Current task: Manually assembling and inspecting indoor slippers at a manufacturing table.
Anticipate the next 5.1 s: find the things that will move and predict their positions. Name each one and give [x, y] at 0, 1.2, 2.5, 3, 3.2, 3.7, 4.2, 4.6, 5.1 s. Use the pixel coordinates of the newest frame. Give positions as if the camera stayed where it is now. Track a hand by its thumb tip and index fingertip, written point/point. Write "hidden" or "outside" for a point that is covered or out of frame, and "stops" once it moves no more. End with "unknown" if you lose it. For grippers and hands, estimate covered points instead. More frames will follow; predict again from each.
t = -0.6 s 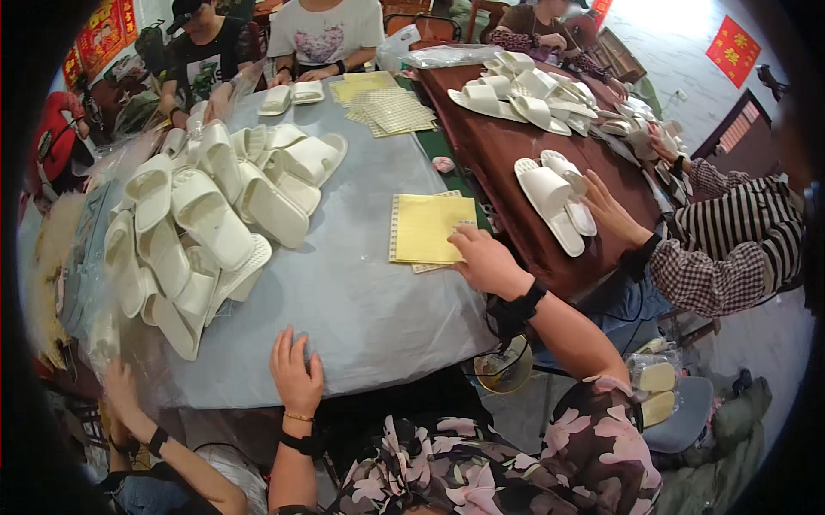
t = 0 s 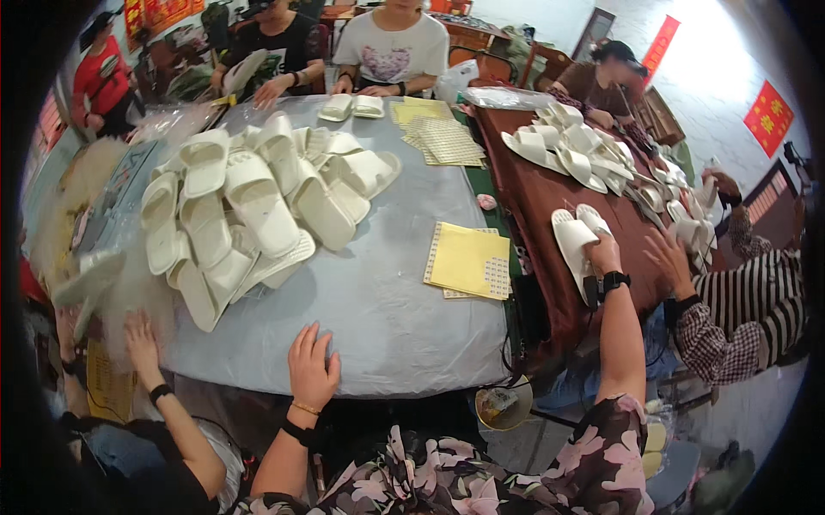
white slide slipper: [574, 252] [340, 329] [330, 322] stops
white slide slipper: [597, 237] [382, 306] stops
left hand: [332, 358]/[326, 338] [364, 364]/[354, 332] [391, 358]/[386, 333] unknown
right hand: [586, 242]/[588, 236] [412, 336]/[414, 310] [405, 316]/[411, 316] [528, 390]/[526, 397] [529, 400]/[527, 402] [527, 411]/[525, 409] [495, 289]/[493, 282] [492, 268]/[491, 263] [491, 269]/[492, 261]

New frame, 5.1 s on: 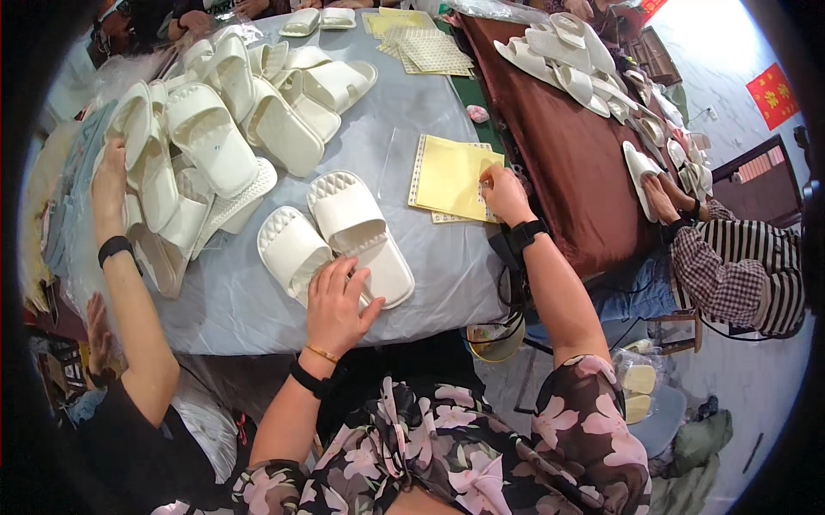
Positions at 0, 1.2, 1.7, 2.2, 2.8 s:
small size sticker: hidden [491, 183] [383, 259] hidden hidden
right hand: [485, 188]/[486, 179] [492, 186]/[493, 176] [391, 259]/[390, 253] [379, 252]/[378, 249] [377, 244]/[377, 231]

